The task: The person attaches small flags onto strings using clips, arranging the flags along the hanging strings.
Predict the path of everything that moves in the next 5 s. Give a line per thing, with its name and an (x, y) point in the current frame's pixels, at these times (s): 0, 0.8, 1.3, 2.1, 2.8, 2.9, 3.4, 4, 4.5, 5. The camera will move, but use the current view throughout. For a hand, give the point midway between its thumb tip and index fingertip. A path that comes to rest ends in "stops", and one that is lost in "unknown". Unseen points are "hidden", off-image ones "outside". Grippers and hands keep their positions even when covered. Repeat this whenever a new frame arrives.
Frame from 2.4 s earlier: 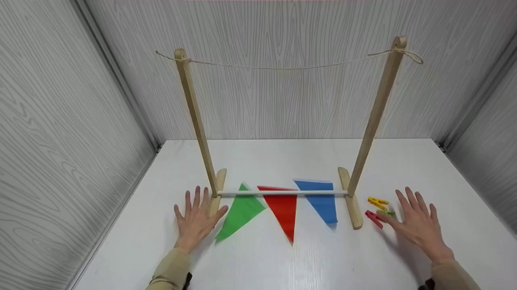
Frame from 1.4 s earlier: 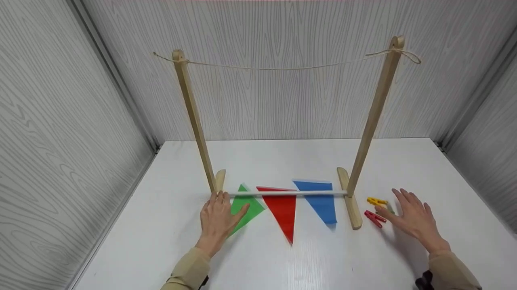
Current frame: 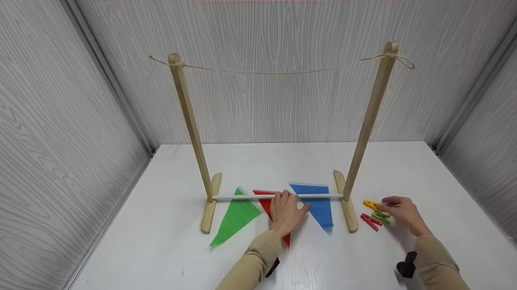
blue triangular flag: (317, 201) (317, 201) (319, 205) (321, 213) (321, 222) (321, 223) (316, 223) (311, 220) (309, 217) (318, 215)
left hand: (300, 199) (308, 204) (308, 208) (306, 204) (306, 207) (306, 207) (305, 204) (306, 199) (304, 199) (302, 194)

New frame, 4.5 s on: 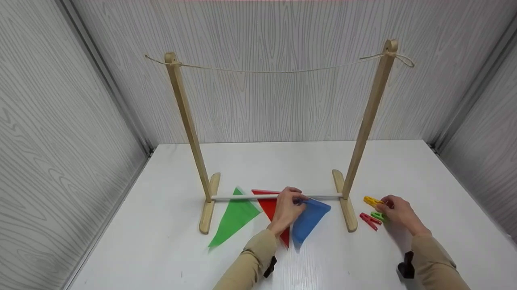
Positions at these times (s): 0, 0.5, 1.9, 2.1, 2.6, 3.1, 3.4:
blue triangular flag: (308, 217) (317, 214) (306, 196) (307, 193) (306, 186) (308, 178) (309, 174)
yellow clothespin: (373, 201) (373, 201) (375, 185) (374, 181) (376, 170) (378, 160) (381, 151)
left hand: (303, 198) (301, 194) (291, 179) (292, 178) (292, 170) (293, 162) (293, 154)
right hand: (376, 201) (376, 200) (380, 177) (380, 173) (379, 160) (382, 150) (387, 141)

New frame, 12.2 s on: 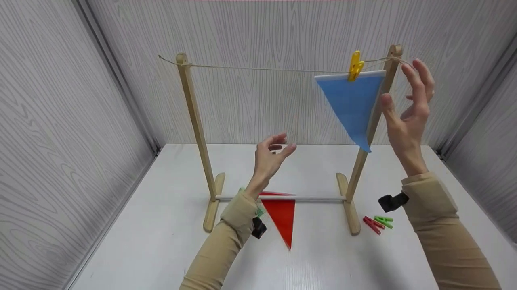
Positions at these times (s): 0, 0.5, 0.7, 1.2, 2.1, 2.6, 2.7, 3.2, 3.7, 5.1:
red triangular flag: (281, 213) (281, 213) (281, 213) (281, 213) (281, 213) (282, 212) (283, 212) (287, 217) (291, 218) (293, 228)
left hand: (288, 137) (272, 171) (266, 184) (266, 202) (267, 204) (268, 203) (269, 203) (275, 207) (277, 207) (294, 207)
right hand: (389, 77) (390, 132) (392, 153) (383, 188) (389, 208) (388, 215) (387, 216) (385, 218) stops

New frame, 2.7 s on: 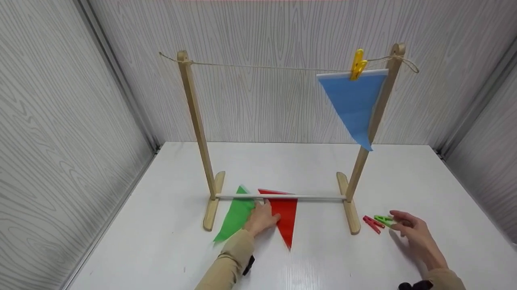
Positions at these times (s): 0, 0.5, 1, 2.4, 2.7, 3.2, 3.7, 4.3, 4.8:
red triangular flag: (284, 211) (287, 216) (291, 217) (293, 227) (293, 227) (290, 226) (286, 222) (283, 215) (283, 203)
green clothespin: (384, 220) (384, 220) (384, 220) (384, 220) (384, 220) (384, 221) (385, 218) (390, 209) (384, 201)
left hand: (269, 202) (275, 206) (277, 206) (294, 206) (293, 206) (292, 202) (288, 197) (283, 189) (283, 179)
right hand: (387, 215) (385, 217) (386, 219) (385, 219) (385, 220) (386, 219) (387, 215) (392, 203) (386, 194)

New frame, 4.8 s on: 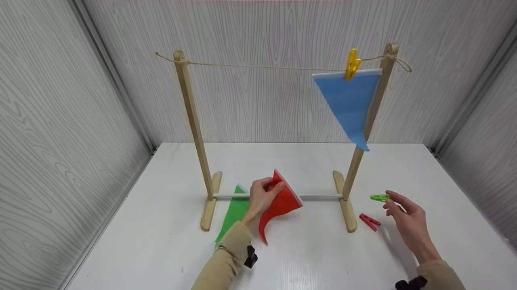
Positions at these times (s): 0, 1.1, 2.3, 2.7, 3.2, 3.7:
red triangular flag: (280, 202) (286, 185) (287, 161) (287, 153) (286, 140) (287, 129)
green clothespin: (380, 198) (366, 177) (344, 141) (334, 128) (324, 108) (316, 87)
left hand: (280, 179) (277, 162) (268, 141) (267, 131) (266, 118) (266, 106)
right hand: (381, 192) (371, 172) (349, 136) (338, 123) (327, 101) (320, 79)

